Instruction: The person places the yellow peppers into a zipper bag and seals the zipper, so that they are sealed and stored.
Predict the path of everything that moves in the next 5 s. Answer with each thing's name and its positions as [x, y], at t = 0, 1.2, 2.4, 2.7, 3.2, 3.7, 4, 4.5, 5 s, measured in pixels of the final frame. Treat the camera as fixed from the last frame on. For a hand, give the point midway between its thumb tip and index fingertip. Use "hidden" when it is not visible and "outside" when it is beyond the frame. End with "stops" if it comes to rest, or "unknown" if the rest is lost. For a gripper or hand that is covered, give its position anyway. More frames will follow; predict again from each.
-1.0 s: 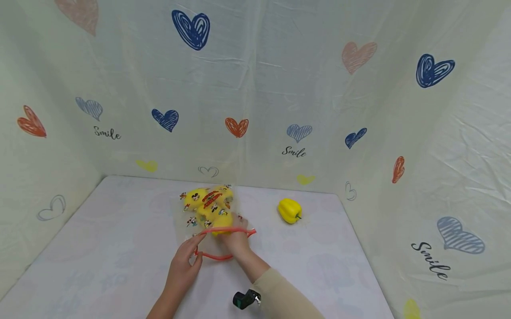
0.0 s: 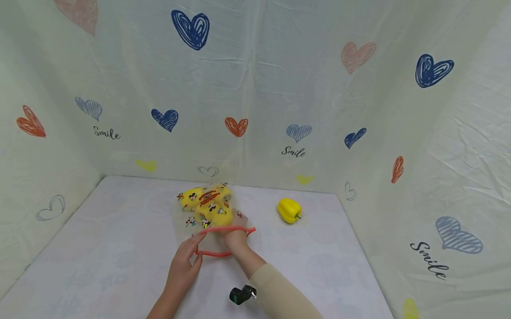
right hand: [222, 219] [226, 243] [276, 228] [285, 225] [294, 217] [292, 212] [291, 211] [291, 211] [286, 216]

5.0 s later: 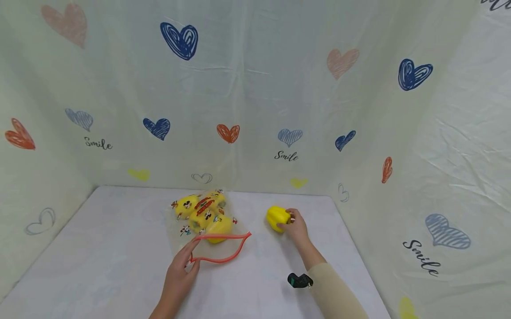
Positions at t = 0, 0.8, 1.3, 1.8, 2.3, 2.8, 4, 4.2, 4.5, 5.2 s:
yellow bell pepper: [278, 219] [271, 233] [265, 243] [252, 251] [236, 255] [224, 256] [211, 250] [208, 250] [206, 248] [198, 242]
right hand: [281, 219] [275, 233] [269, 242] [255, 250] [239, 252] [228, 251] [212, 248] [209, 248] [206, 245] [200, 246]

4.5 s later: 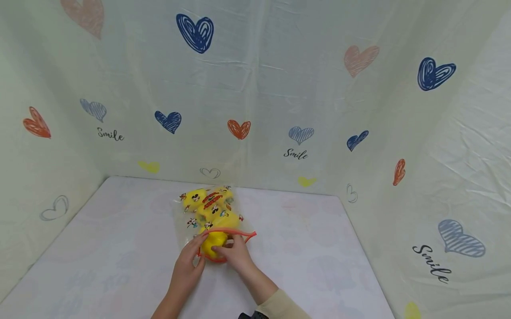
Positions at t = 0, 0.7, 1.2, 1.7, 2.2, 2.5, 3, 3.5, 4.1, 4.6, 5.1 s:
yellow bell pepper: [214, 243] [206, 237] [202, 232] stops
left hand: [203, 248] [201, 248] [200, 248] [199, 249] [198, 249] [198, 249] [200, 250] [198, 257] [189, 263] [182, 265] [178, 268]
right hand: [213, 240] [207, 240] [205, 236] [203, 237] [200, 237] [200, 241] [208, 246] [213, 253] [210, 256] [196, 259] [188, 264]

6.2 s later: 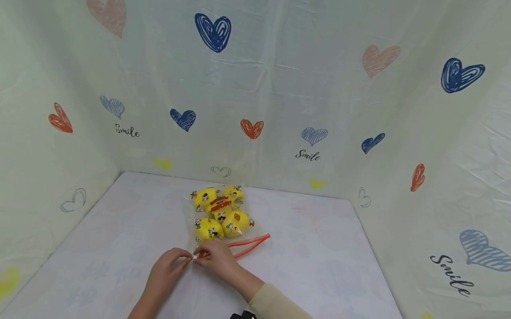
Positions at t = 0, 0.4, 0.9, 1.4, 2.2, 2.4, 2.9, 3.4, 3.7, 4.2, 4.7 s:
left hand: [186, 263] [186, 261] [187, 260] [187, 259] [189, 256] [189, 255] [188, 253] [185, 251] [184, 251] [180, 250] unknown
right hand: [189, 261] [187, 260] [189, 259] [194, 257] [210, 254] [215, 252] [225, 249] [235, 247] [241, 245] [251, 243] unknown

